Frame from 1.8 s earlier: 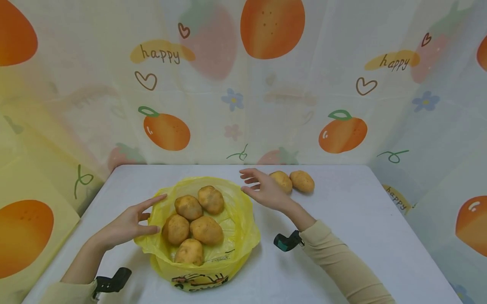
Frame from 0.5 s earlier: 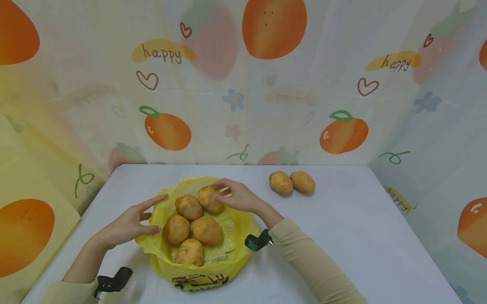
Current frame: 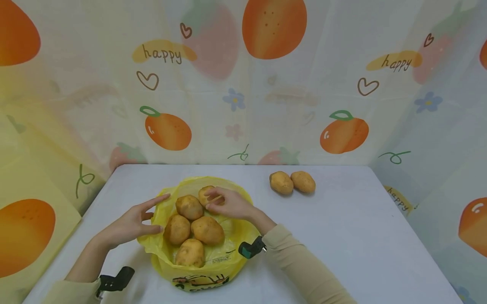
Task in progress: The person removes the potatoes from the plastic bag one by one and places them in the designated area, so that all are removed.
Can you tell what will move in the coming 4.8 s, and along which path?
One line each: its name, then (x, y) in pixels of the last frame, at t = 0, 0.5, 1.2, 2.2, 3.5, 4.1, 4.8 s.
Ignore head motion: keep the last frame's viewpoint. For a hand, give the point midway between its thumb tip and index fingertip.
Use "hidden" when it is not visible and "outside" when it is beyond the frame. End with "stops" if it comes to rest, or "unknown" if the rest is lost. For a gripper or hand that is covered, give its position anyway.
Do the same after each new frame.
brown potato: (208, 231) (208, 231) (207, 231) (207, 231) (218, 206) (230, 201) (252, 195)
right hand: (202, 200) (199, 210) (199, 220) (200, 222) (210, 199) (225, 194) (248, 189)

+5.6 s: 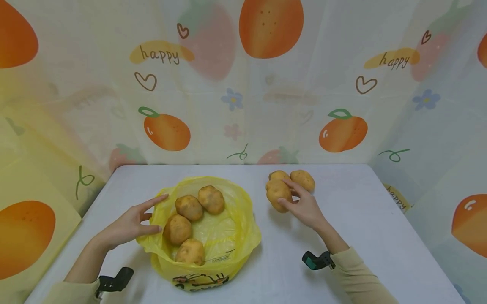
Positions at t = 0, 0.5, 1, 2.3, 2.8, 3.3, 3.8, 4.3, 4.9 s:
brown potato: (279, 195) (299, 187) (316, 181) (328, 181) (326, 183) stops
right hand: (275, 189) (295, 183) (312, 174) (325, 174) (324, 177) stops

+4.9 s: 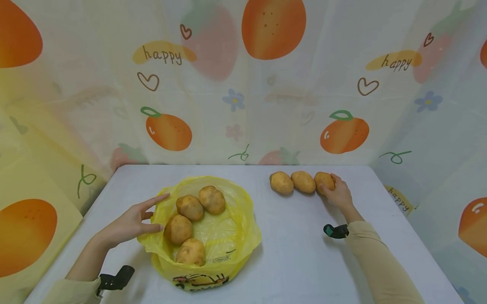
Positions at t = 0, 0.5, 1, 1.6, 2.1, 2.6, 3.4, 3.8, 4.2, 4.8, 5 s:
right hand: (322, 179) (322, 179) (322, 180) (323, 180) (323, 179) (319, 172) (289, 165) (271, 170) (256, 178) (235, 194) (230, 200)

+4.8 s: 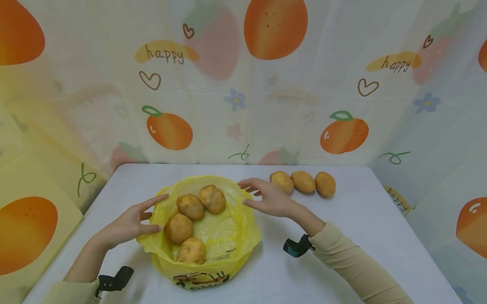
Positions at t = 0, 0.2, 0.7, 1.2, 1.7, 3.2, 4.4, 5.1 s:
oblong yellow-brown potato: (192, 251) (192, 251) (192, 251) (192, 251) (192, 251) (192, 251) (194, 248) (203, 232)
right hand: (236, 193) (232, 199) (220, 212) (210, 226) (199, 236) (188, 249) (192, 246) (200, 231)

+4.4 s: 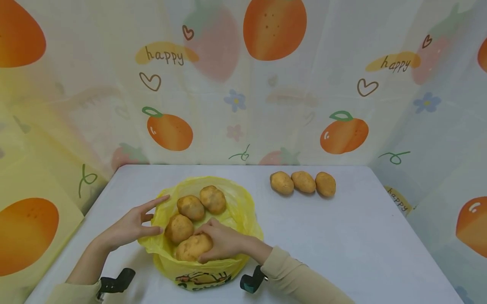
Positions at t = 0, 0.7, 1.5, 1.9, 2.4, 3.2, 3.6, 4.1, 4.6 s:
oblong yellow-brown potato: (194, 248) (204, 233) (224, 218) (240, 213) (264, 197) (287, 199) (290, 202) stops
right hand: (192, 247) (200, 231) (223, 217) (239, 211) (264, 198) (284, 197) (287, 200) stops

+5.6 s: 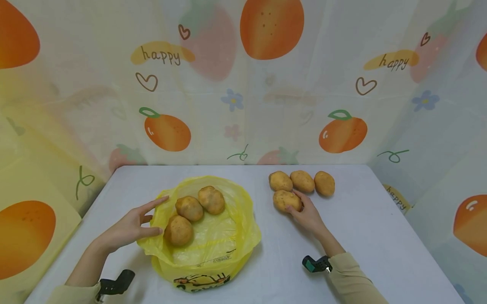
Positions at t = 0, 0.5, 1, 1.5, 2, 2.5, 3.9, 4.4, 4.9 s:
right hand: (285, 198) (285, 199) (285, 199) (285, 196) (285, 189) (275, 181) (214, 184) (198, 192) (187, 201)

